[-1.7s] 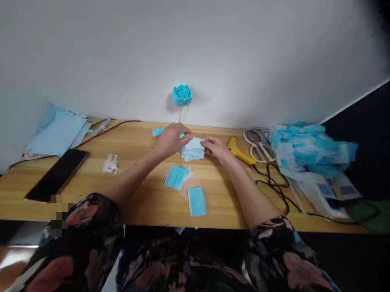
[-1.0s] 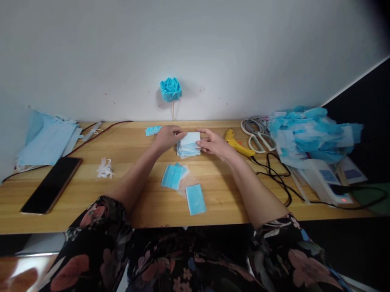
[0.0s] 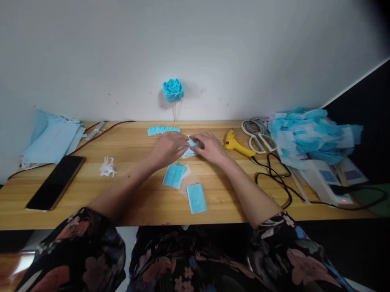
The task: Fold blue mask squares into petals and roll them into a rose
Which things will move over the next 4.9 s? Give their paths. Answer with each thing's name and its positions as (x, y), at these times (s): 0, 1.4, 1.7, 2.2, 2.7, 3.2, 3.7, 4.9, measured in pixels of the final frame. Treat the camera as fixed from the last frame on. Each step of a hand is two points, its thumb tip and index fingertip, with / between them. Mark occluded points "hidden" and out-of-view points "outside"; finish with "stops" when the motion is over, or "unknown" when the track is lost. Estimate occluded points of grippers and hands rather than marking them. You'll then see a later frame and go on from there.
blue mask square: (173, 176) (173, 176) (173, 176) (174, 178) (178, 159) (174, 164) (171, 159) (168, 147)
blue mask square with white layer: (185, 178) (185, 178) (185, 178) (187, 175) (190, 172) (186, 163) (185, 165) (176, 177)
left hand: (186, 147)/(189, 148) (173, 139)/(175, 144) (168, 136)/(172, 141) (179, 141)/(178, 148) (168, 133)/(188, 142) (180, 153)/(182, 151) (174, 147)/(178, 143) (167, 136)/(168, 134)
right hand: (192, 147)/(189, 139) (196, 140)/(196, 134) (194, 141)/(194, 147) (176, 168)/(176, 166) (186, 151)/(187, 149) (184, 148)/(184, 144) (179, 162)/(181, 155) (179, 176)/(180, 171)

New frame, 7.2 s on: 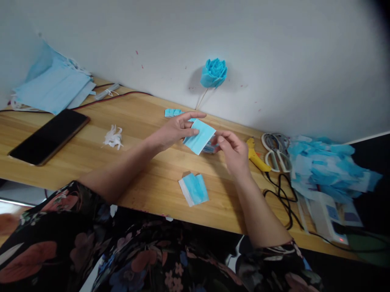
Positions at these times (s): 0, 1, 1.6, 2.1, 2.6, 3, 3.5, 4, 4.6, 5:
blue mask square: (199, 136) (232, 126) (213, 133) (211, 136) (211, 138) (211, 138) (211, 138) (211, 138) hidden hidden
blue mask square with white layer: (192, 190) (192, 190) (192, 190) (192, 190) (192, 190) (192, 190) (192, 190) (196, 191) (200, 153) (208, 150)
blue mask square: (203, 187) (203, 187) (203, 187) (203, 187) (203, 187) (203, 187) (203, 187) (205, 196) (200, 162) (208, 165)
left hand: (201, 133)/(205, 117) (201, 145)/(209, 138) (199, 149)/(203, 150) (198, 136)/(200, 138) (202, 152)/(208, 142) (201, 153)/(208, 146) (199, 149)/(208, 145) (199, 150)/(207, 144) (206, 142)/(209, 134) (210, 147)/(213, 133)
right hand: (217, 137)/(212, 134) (243, 125)/(247, 124) (223, 133)/(226, 130) (221, 135)/(223, 132) (218, 137)/(218, 133) (221, 135)/(219, 144) (188, 182)/(189, 182) (192, 185)/(190, 178) (207, 147)/(207, 146) (210, 141)/(209, 137)

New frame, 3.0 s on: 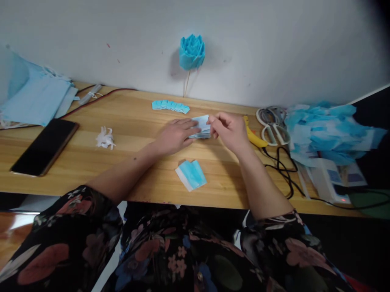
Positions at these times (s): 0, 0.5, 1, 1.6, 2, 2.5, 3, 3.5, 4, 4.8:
blue mask square with white layer: (190, 176) (190, 176) (192, 177) (190, 140) (198, 135) (193, 119) (195, 124) (194, 127) (195, 122) (191, 112)
blue mask square: (201, 173) (201, 173) (202, 180) (192, 149) (201, 150) (197, 151) stops
left hand: (195, 140)/(200, 133) (192, 137)/(200, 131) (192, 138)/(199, 131) (195, 128)/(199, 120) (199, 132)/(201, 118) (190, 117)/(189, 97) (192, 119)/(192, 104) (196, 121)/(190, 129) (194, 115)/(184, 126) (191, 117)/(192, 112)
right hand: (209, 119)/(209, 128) (185, 170)/(186, 170) (188, 172)/(186, 166) (196, 133)/(198, 132) (199, 126)/(199, 123) (196, 132)/(192, 119) (201, 124)/(201, 126) (202, 121)/(199, 128) (198, 125)/(204, 129) (204, 123)/(199, 121)

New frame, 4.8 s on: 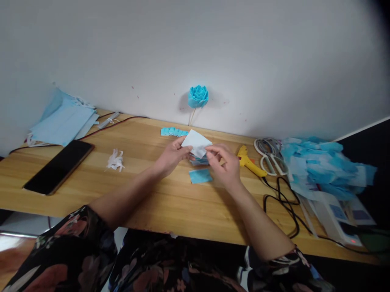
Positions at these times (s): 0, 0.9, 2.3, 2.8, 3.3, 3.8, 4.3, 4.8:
blue mask square with white layer: (196, 143) (227, 131) (205, 152) (204, 148) (204, 148) hidden hidden hidden
blue mask square: (200, 176) (200, 176) (200, 176) (200, 176) (197, 180) (201, 159) (200, 159) (206, 150)
left hand: (196, 147)/(197, 142) (195, 154)/(202, 143) (199, 166)/(208, 156) (195, 163)/(204, 159) (194, 157)/(204, 154) (195, 146)/(202, 139) (198, 151)/(202, 141) (199, 146)/(198, 156)
right hand: (207, 153)/(202, 150) (235, 136)/(236, 135) (211, 148)/(207, 146) (199, 171)/(195, 175) (200, 173)/(198, 177) (203, 154)/(204, 153) (207, 153)/(204, 143) (209, 151)/(210, 153)

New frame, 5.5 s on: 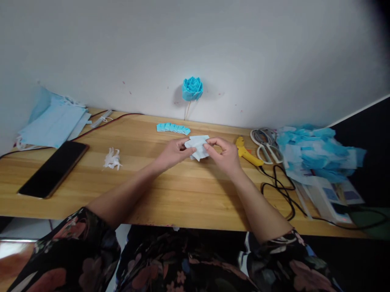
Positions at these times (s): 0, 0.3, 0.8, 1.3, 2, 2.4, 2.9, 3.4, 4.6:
stack of blue mask squares: (200, 154) (200, 154) (200, 154) (200, 154) (200, 154) (200, 154) (203, 147) (200, 149) (213, 134)
blue mask square: (197, 146) (197, 145) (231, 129) (204, 140) (204, 142) (200, 142) (200, 142) hidden hidden
left hand: (198, 150)/(193, 152) (197, 145)/(191, 148) (198, 156)/(204, 140) (198, 168)/(205, 155) (197, 154)/(205, 147) (198, 161)/(200, 161) (198, 161)/(198, 165) (183, 137)/(186, 135) (193, 157)/(194, 158)
right hand: (204, 145)/(204, 148) (205, 144)/(205, 144) (234, 126)/(235, 126) (206, 137)/(205, 132) (203, 143)/(201, 136) (202, 146)/(203, 131) (199, 148)/(206, 148) (198, 153)/(201, 147) (219, 133)/(216, 135)

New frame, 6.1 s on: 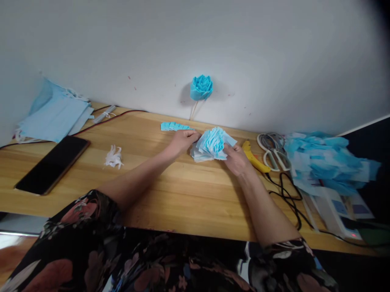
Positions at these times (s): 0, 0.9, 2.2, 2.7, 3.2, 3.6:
stack of blue mask squares: (213, 143) (243, 134) (215, 145) (207, 145) (197, 149) (187, 148)
right hand: (223, 144)/(219, 143) (248, 132)/(248, 134) (220, 143)/(220, 137) (213, 146)/(214, 130) (218, 146)/(215, 130) (229, 135)/(227, 132)

